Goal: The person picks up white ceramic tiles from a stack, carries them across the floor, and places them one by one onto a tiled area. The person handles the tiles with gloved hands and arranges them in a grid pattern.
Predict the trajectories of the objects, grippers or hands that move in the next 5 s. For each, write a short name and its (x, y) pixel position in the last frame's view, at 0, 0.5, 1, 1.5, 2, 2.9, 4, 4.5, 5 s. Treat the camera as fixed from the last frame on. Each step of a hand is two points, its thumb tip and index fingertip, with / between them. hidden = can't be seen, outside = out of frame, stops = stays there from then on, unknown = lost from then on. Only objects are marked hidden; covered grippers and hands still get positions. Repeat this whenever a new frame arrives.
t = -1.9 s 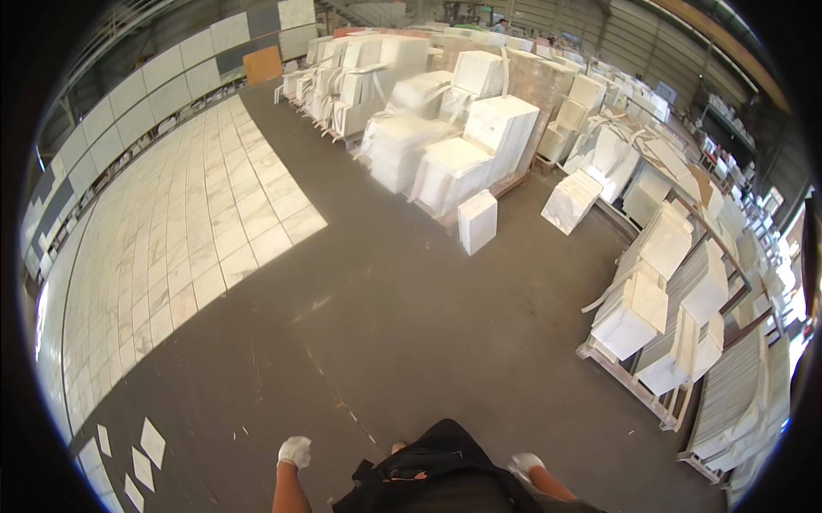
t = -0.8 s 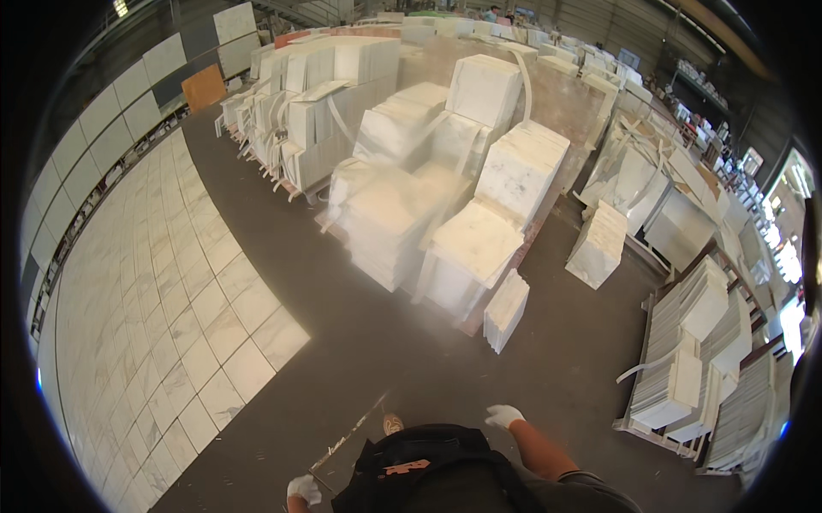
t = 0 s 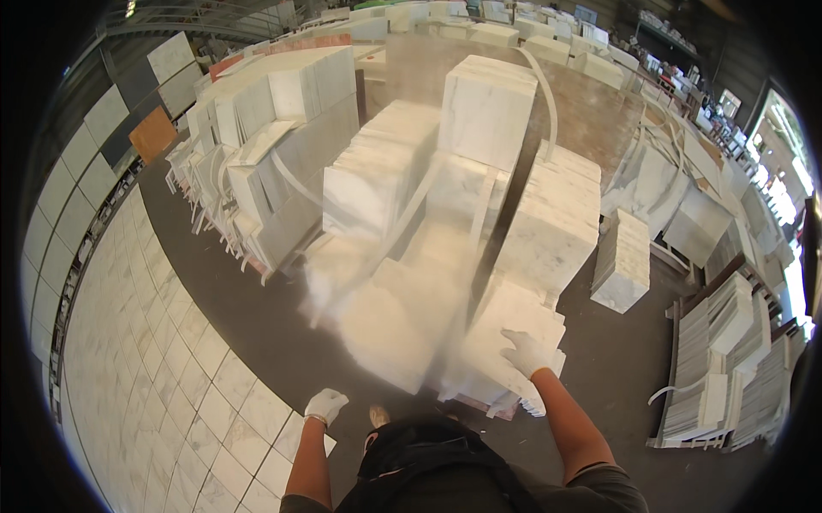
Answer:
left hand: (346, 399)/(341, 400) (405, 314)/(402, 312) (407, 316)/(405, 317) (410, 319)/(411, 320) (303, 338)/(308, 338) (198, 324)/(200, 328) (257, 174)/(260, 160) (261, 174)/(264, 163) (256, 165)/(259, 157)
right hand: (503, 352)/(506, 334) (516, 308)/(523, 282) (514, 132)/(508, 110) (415, 270)/(417, 261) (401, 334)/(429, 311) (358, 290)/(372, 283) (296, 78)/(297, 74) (295, 78)/(299, 77) (290, 83)/(296, 80)

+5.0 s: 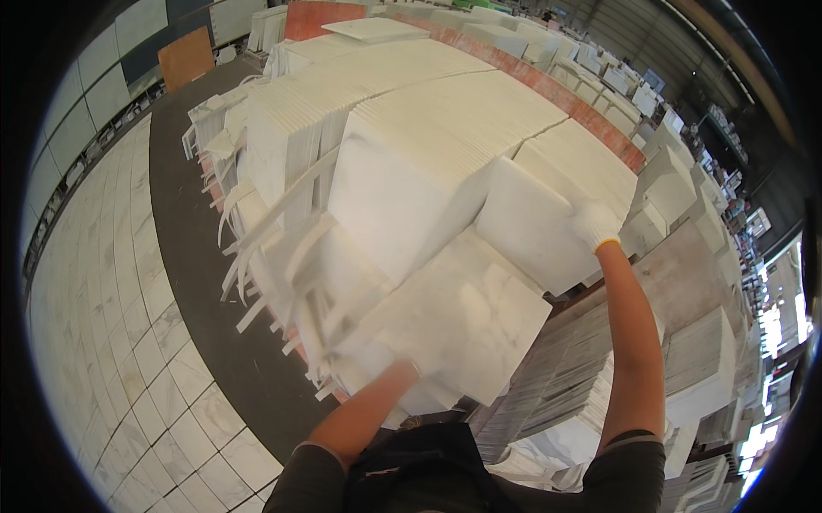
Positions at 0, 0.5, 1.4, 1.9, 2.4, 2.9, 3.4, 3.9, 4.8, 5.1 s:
white marble tile: (533, 228) (569, 268) (442, 399) (520, 436) (584, 420) (588, 419) (596, 414) stops
white marble tile: hidden hidden (548, 217) (548, 217) (548, 217) (548, 217) (548, 217) (538, 218) (540, 220) (563, 225)
left hand: (448, 355)/(446, 326) (484, 350)/(493, 336) (382, 361)/(394, 357) (504, 393)/(506, 392) (585, 391)/(581, 394) (577, 402)/(578, 398) (568, 403)/(567, 390) (393, 386)/(389, 362) (360, 392)/(352, 374) (359, 390)/(355, 373)
right hand: (573, 216)/(576, 208) (654, 256)/(651, 240) (513, 429)/(502, 426) (560, 472)/(551, 467) (606, 448)/(599, 449) (614, 441)/(611, 446) (649, 353)/(659, 340) (592, 207)/(584, 194) (575, 212)/(577, 206) (603, 212)/(603, 204)

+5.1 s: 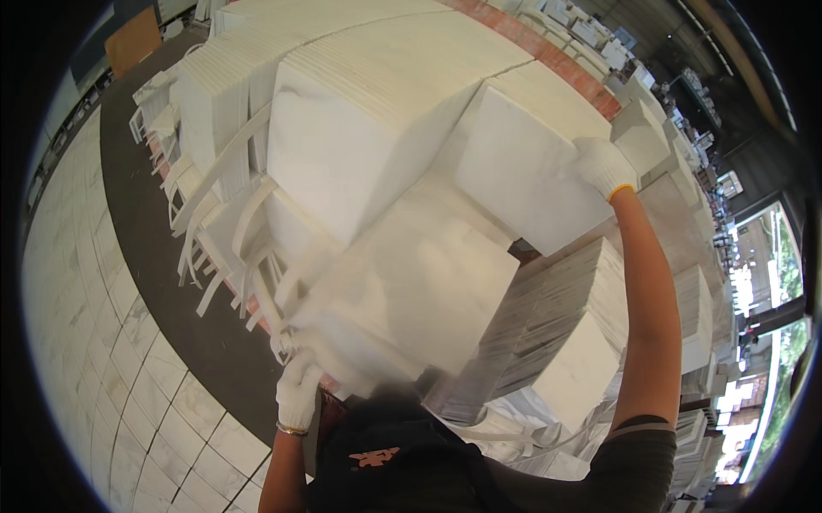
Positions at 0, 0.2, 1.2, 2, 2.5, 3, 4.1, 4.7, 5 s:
white marble tile: (529, 173) (580, 182) (546, 398) (562, 376) (568, 374) (567, 375) (559, 380) stops
white marble tile with blotches: hidden hidden (512, 164) (512, 164) (512, 164) (512, 164) (512, 164) (512, 164) (496, 158)
left hand: (318, 369)/(312, 350) (367, 338)/(370, 318) (529, 371)/(524, 371) (550, 351)/(535, 344) (543, 373)/(532, 369) (543, 374)/(535, 366) (528, 386)/(517, 367) (465, 361)/(462, 335) (363, 373)/(356, 353)
right hand: (576, 160)/(576, 151) (628, 185)/(631, 168) (575, 425)/(567, 425) (584, 403)/(576, 406) (591, 400)/(593, 404) (590, 400)/(591, 400) (576, 431)/(571, 429) (587, 236)/(597, 210) (537, 152)/(543, 129)

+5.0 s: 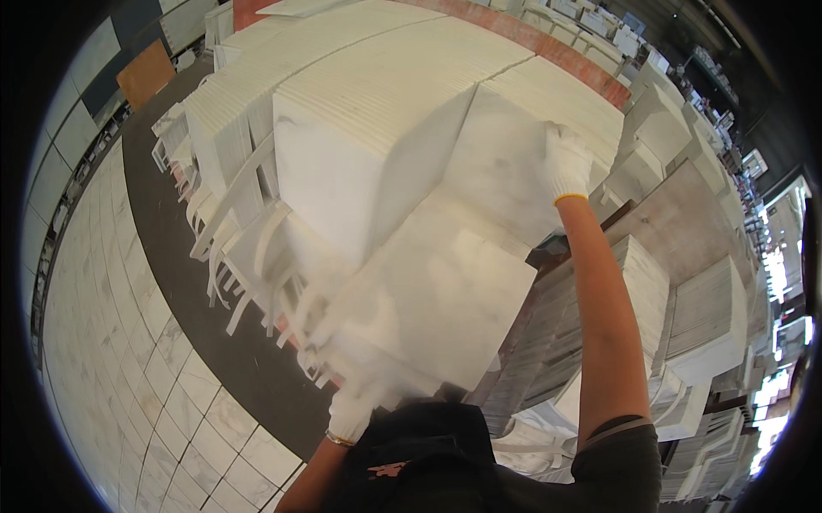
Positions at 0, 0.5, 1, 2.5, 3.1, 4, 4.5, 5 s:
white marble tile with blotches: (503, 164) (505, 168) (526, 167) (514, 424) (531, 430) (598, 383) (587, 383) (587, 375)
left hand: (378, 388)/(372, 369) (340, 383)/(340, 370) (322, 401)/(314, 388) (459, 392)/(477, 381) (525, 394)/(524, 389) (587, 352)/(580, 345) (584, 363)/(578, 343) (576, 364)/(565, 356)
right hand: (545, 153)/(548, 127) (537, 151)/(551, 133) (561, 156)/(572, 139) (584, 453)/(571, 443) (581, 457)/(573, 447) (633, 401)/(630, 397) (619, 406)/(615, 406) (619, 400)/(619, 408)

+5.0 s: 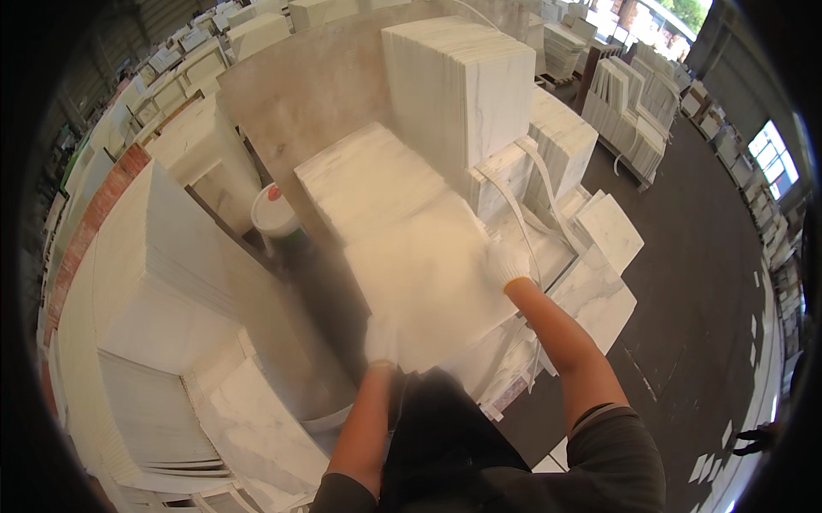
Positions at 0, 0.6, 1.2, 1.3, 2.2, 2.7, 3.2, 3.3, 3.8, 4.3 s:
white marble tile with blotches: (430, 282) (426, 284) (430, 284) (430, 284) (435, 292) (434, 290) (432, 285) (433, 283) (401, 284) (368, 284)
white marble tile with grey veins: (501, 105) (501, 105) (501, 105) (501, 105) (495, 121) (503, 119) (536, 139) (549, 142) (476, 258) (451, 282)
left hand: (394, 314)/(386, 314) (391, 306)/(378, 307) (385, 308)/(374, 309) (383, 307)/(372, 309) (403, 334)/(397, 324) (394, 328)/(388, 320) (395, 322)/(388, 316) (395, 322)/(391, 316) (379, 317)/(395, 312) (391, 315)/(397, 313)
right hand: (480, 254)/(495, 251) (486, 266)/(496, 253) (511, 223)/(505, 219) (518, 204)/(512, 193) (508, 85)/(497, 55) (520, 80)/(516, 73) (567, 120)/(567, 110) (583, 125)/(579, 111) (525, 189)/(510, 173) (484, 223)/(484, 221)

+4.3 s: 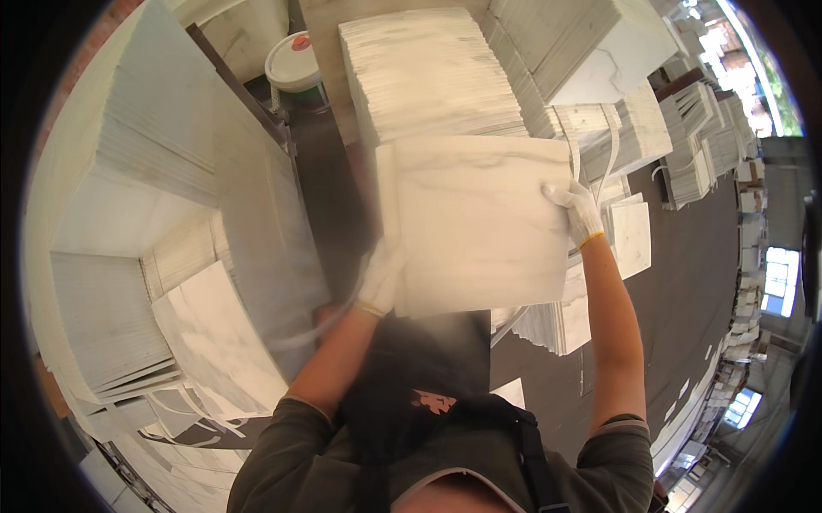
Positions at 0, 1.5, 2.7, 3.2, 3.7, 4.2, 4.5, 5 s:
white marble tile with grey veins: (478, 224) (463, 257) (563, 468) (623, 442) (666, 413) (691, 398) (699, 397) (709, 386)
left hand: (401, 242)/(406, 235) (376, 214)/(393, 213) unknown
right hand: (549, 187)/(544, 179) (523, 269)/(514, 266) (562, 478)/(552, 464) (609, 459)/(595, 451) (651, 434)/(639, 429) (674, 420)/(665, 417) (685, 414)/(675, 413) (696, 404)/(689, 404)

